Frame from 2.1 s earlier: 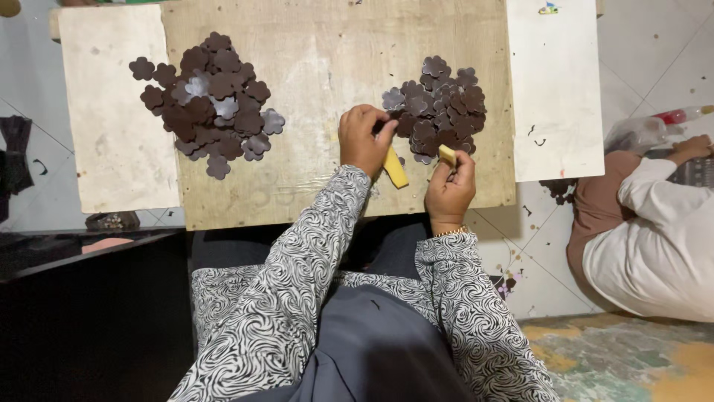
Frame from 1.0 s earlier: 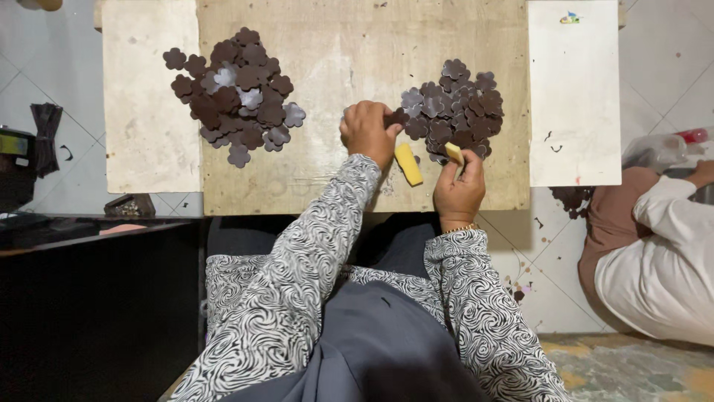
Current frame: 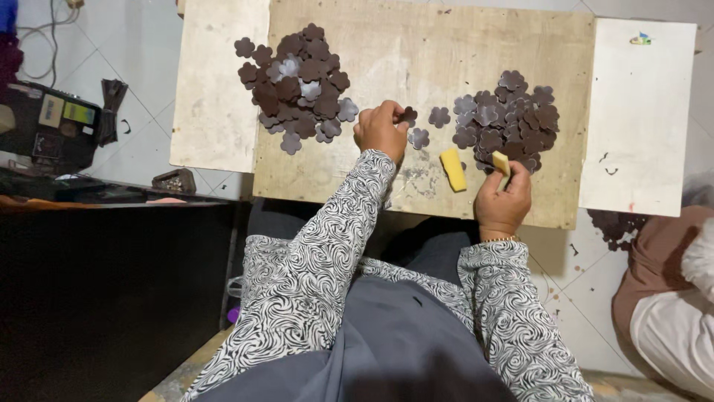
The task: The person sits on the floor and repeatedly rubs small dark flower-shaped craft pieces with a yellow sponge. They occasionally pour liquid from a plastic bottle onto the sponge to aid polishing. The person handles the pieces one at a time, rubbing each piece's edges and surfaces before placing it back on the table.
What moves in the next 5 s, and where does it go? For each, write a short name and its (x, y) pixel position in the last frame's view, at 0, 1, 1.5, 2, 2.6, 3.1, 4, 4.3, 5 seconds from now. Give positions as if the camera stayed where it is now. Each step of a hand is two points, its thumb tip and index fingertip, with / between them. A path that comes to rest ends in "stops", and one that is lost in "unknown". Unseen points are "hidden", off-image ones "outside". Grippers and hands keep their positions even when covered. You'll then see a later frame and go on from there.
yellow sponge strip: (453, 170) (453, 170) (453, 170) (453, 170) (453, 170) (449, 156) (422, 148) (423, 149) (427, 161)
plastic bottle with red label and yellow cap: outside outside outside (699, 195) (687, 185) (497, 205) (454, 199) (447, 194) (466, 198)
dark flower-shaped piece: (407, 115) hidden hidden hidden (432, 147) hidden hidden hidden hidden
left hand: (410, 122)/(403, 110) (572, 385)/(619, 324) outside outside (440, 159)/(435, 139) (444, 152)/(438, 147) (436, 151)/(444, 141) (436, 151)/(445, 141) (434, 160)/(444, 159)
right hand: (499, 166)/(508, 160) (497, 162)/(525, 155) (649, 180)/outside (658, 169)/outside (651, 169)/outside (480, 226)/(519, 194) (490, 221)/(509, 178) (497, 220)/(508, 175) (514, 225)/(527, 176)

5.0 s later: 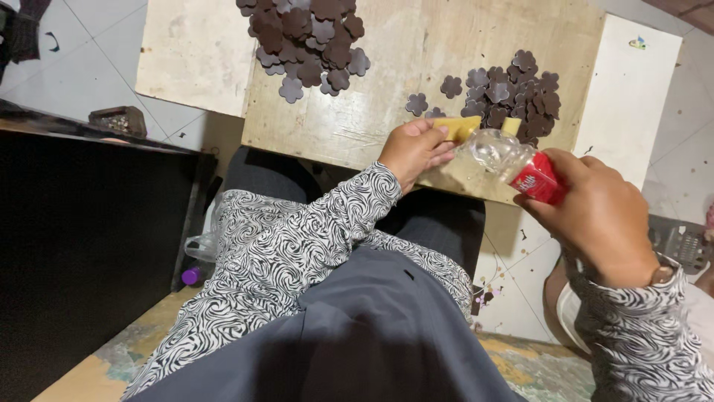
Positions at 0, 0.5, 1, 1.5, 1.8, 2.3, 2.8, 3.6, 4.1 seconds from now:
yellow sponge strip: (456, 127) (462, 131) (484, 152) (484, 179) (482, 169) (473, 155) (460, 149) (469, 135) (542, 116)
plastic bottle with red label and yellow cap: (520, 168) (528, 164) (593, 198) (622, 217) (605, 209) (564, 181) (554, 170) (541, 179) (551, 164)
left hand: (441, 130)/(449, 131) (450, 133)/(463, 132) (469, 155)/(487, 141) (476, 176)/(495, 167) (473, 166)/(492, 156) (461, 158)/(478, 148) (449, 152)/(464, 143) (441, 140)/(455, 128) (463, 116)/(476, 113)
right hand: (522, 202)/(544, 156) (546, 187)/(555, 154) (601, 236)/(623, 177) (625, 252)/(640, 174) (615, 247)/(632, 181) (608, 217)/(601, 157) (585, 197)/(587, 153) (536, 211)/(558, 168) (510, 182)/(552, 148)

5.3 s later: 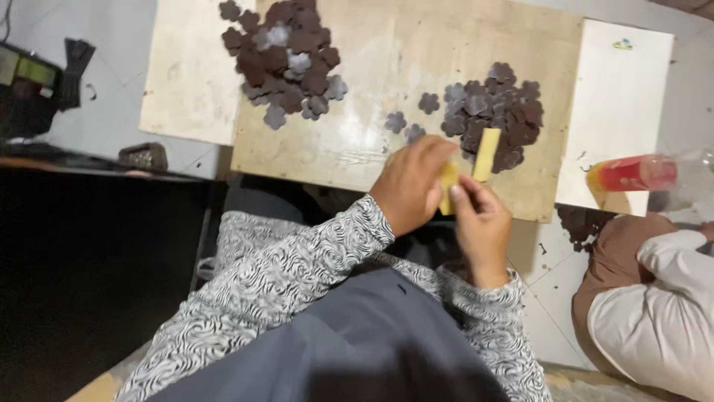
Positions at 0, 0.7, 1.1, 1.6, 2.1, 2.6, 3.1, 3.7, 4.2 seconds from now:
yellow sponge strip: (447, 186) (476, 187) (469, 184) (396, 181) (369, 207) (391, 195) (377, 183) (387, 198) (366, 166)
dark flower-shaped piece: (395, 122) (400, 120) (421, 154) (383, 203) (366, 182) (370, 177) (371, 185) (364, 189) (375, 182)
left hand: (435, 183)/(451, 146) (390, 123)/(388, 114) (420, 160)/(426, 149) (374, 200)/(400, 191) (354, 190)/(383, 178) (357, 183)/(384, 173) (361, 189)/(387, 180) (365, 205)/(373, 179) (370, 185)/(384, 172)
right hand: (455, 186)/(461, 168) (484, 187)/(489, 178) (471, 197)/(490, 169) (420, 200)/(401, 176) (393, 217)/(373, 202) (406, 211)/(388, 197) (410, 190)/(387, 178) (402, 205)/(399, 191) (393, 197)/(385, 180)

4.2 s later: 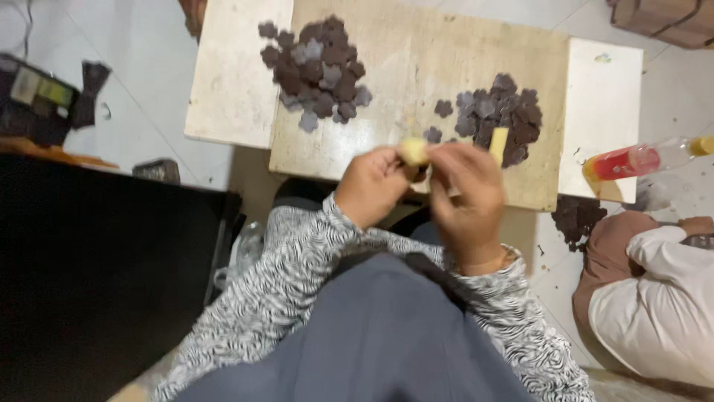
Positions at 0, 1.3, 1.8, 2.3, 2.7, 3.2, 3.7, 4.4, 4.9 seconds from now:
yellow sponge strip: (414, 151) (430, 172) (404, 182) (408, 161) (407, 160) (395, 173) (511, 163) (542, 170) (482, 158)
dark flower-shaped piece: (415, 169) (406, 154) (407, 167) (393, 159) (394, 156) (402, 153) (336, 123) hidden hidden
dark flower-shaped piece: (433, 135) (433, 135) (433, 135) (433, 135) (433, 135) (433, 135) (433, 135) (437, 136) (449, 165)
left hand: (411, 171)/(421, 161) (387, 161)/(403, 150) (388, 157)/(415, 142) (394, 164)/(417, 153) (390, 164)/(416, 155) (387, 144)/(419, 147) (332, 104)/(329, 108) (435, 149)/(430, 136) (432, 173)/(443, 163)
right hand: (436, 177)/(432, 161) (447, 177)/(438, 164) (417, 189)/(413, 169) (433, 177)/(418, 155) (426, 169)/(415, 149) (411, 184)/(405, 167) (503, 156)/(509, 161) (526, 162)/(538, 165) (489, 179)/(492, 160)

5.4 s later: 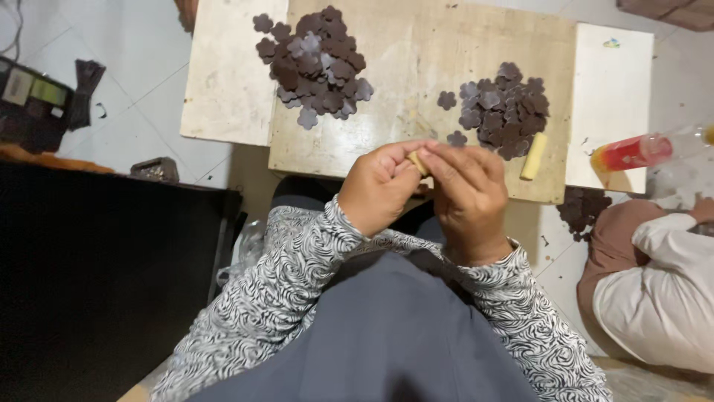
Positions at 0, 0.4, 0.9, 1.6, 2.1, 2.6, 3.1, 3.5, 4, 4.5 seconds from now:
yellow sponge strip: (418, 162) (453, 148) (444, 161) (440, 161) (431, 162) (426, 144) (402, 164) (440, 147) (429, 149) (404, 159)
dark flower-shaped piece: (437, 160) (422, 160) (419, 156) (418, 163) (410, 162) (409, 160) (398, 145) (401, 157) (407, 156) hidden
left hand: (418, 164)/(435, 146) (412, 165)/(425, 146) (405, 163)/(416, 151) (407, 162)/(417, 146) (420, 167)/(412, 127) (410, 162)/(419, 150) (393, 147)/(415, 134) (388, 154)/(393, 148) (397, 160)/(412, 141) (401, 161)/(417, 146)
right hand: (443, 167)/(431, 150) (452, 159)/(446, 144) (438, 171)/(435, 162) (448, 167)/(449, 150) (435, 165)/(436, 156) (435, 156)/(427, 140) (415, 170)/(409, 157) (446, 159)/(442, 143) (439, 163)/(433, 147) (425, 160)/(416, 147)

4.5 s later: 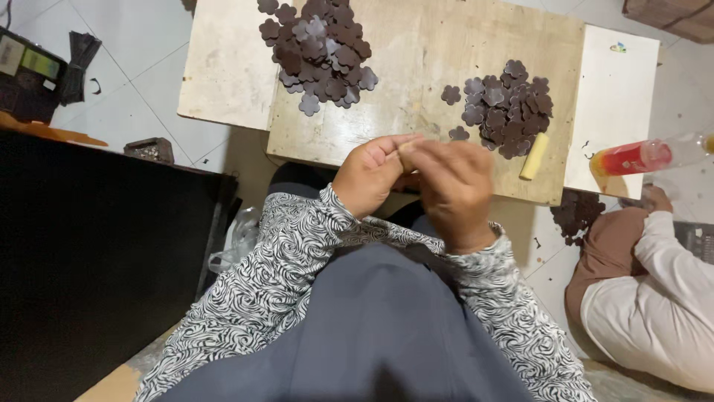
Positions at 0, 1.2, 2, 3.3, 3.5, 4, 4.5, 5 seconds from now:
yellow sponge strip: (406, 152) (425, 148) (405, 151) (477, 148) (490, 147) (438, 136) (417, 154) (434, 150)
dark flower-shaped piece: hidden (409, 153) (401, 144) (414, 146) (420, 151) (415, 148) (404, 136) (415, 153)
left hand: (403, 155)/(420, 140) (403, 154)/(402, 116) (407, 151)/(421, 146) (401, 155)/(421, 142) (410, 158)/(430, 151) (411, 155)/(430, 149) (399, 144)/(420, 137) (412, 160)/(411, 139)
right hand: (427, 154)/(419, 141) (423, 155)/(427, 142) (427, 154)/(419, 137) (631, 276)/(667, 273) (502, 168)/(499, 147) (455, 151)/(449, 130) (429, 161)/(423, 152) (434, 146)/(431, 140)

